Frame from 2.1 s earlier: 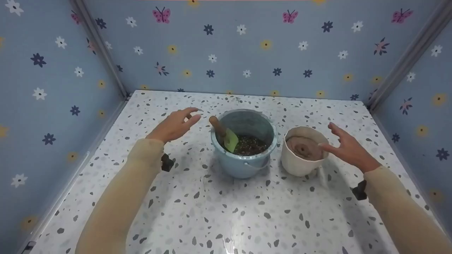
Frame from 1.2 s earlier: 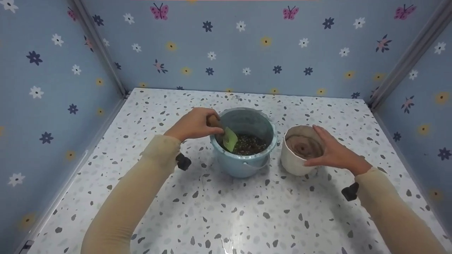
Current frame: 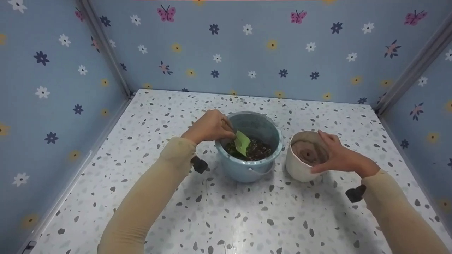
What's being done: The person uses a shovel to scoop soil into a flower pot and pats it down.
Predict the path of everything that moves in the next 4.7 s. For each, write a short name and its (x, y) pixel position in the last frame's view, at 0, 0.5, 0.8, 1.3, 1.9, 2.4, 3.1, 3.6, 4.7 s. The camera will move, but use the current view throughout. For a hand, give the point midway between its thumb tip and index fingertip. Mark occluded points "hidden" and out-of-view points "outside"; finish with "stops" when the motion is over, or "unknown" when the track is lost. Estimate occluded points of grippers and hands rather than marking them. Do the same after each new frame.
green shovel with wooden handle: (237, 138) (240, 139) (244, 139) (243, 140) (244, 139) (244, 139) (241, 133) (243, 126) (295, 127)
left hand: (229, 131) (231, 132) (235, 132) (235, 136) (235, 134) (234, 133) (229, 127) (230, 120) (285, 122)

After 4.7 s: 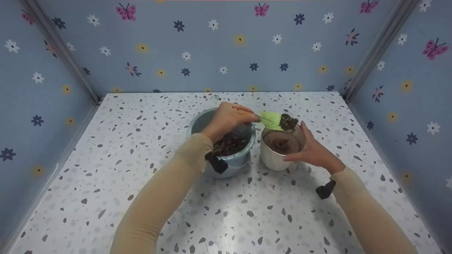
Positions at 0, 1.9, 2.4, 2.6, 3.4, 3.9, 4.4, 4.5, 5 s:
green shovel with wooden handle: (264, 119) (224, 109) (206, 123) (206, 126) (218, 133) (220, 132) (222, 135) (221, 134) (216, 132)
left hand: (253, 115) (209, 103) (195, 115) (196, 118) (209, 126) (210, 128) (212, 128) (211, 128) (204, 126)
right hand: (286, 135) (275, 133) (279, 136) unknown

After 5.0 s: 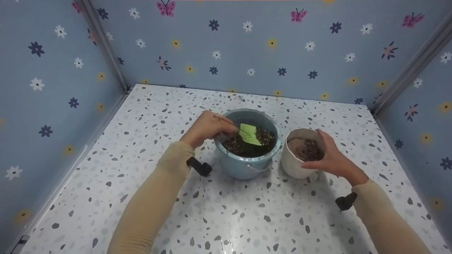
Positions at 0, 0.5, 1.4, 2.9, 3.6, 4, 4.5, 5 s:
green shovel with wooden handle: (242, 132) (234, 127) (265, 113) (290, 130) (291, 132) (289, 130) (277, 123) (247, 113)
left hand: (231, 125) (222, 120) (252, 108) (280, 125) (281, 125) (278, 122) (265, 116) (235, 106)

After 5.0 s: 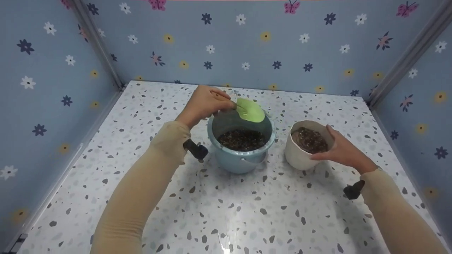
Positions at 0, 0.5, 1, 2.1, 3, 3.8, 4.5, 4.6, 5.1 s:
green shovel with wooden handle: (240, 107) (241, 120) (249, 128) (229, 129) (232, 132) (239, 129) (237, 125) (236, 124) (233, 120)
left hand: (228, 101) (230, 114) (236, 116) (223, 120) (225, 125) (229, 123) (225, 119) (224, 118) (221, 115)
right hand: (315, 136) (310, 135) (304, 133) (304, 134) unknown

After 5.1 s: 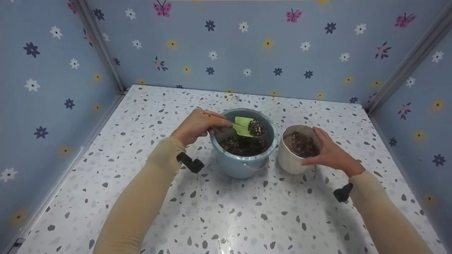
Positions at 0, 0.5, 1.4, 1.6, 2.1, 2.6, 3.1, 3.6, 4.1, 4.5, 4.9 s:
green shovel with wooden handle: (237, 125) (251, 116) (275, 119) (276, 120) (277, 121) (276, 121) (279, 121) (285, 126) (265, 114) (247, 110) (254, 129)
left hand: (224, 119) (237, 110) (265, 113) (267, 114) (266, 114) (265, 115) (267, 115) (275, 118) (254, 106) (237, 105) (237, 116)

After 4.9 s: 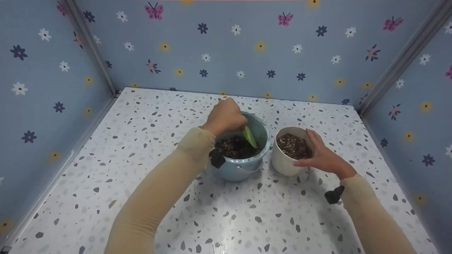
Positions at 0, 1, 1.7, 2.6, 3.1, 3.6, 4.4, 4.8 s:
green shovel with wooden handle: (246, 131) (226, 134) (226, 137) (229, 142) (233, 139) (234, 138) (231, 135) (231, 132)
left hand: (230, 119) (214, 125) (217, 131) (219, 137) (223, 134) (224, 133) (221, 129) (220, 125)

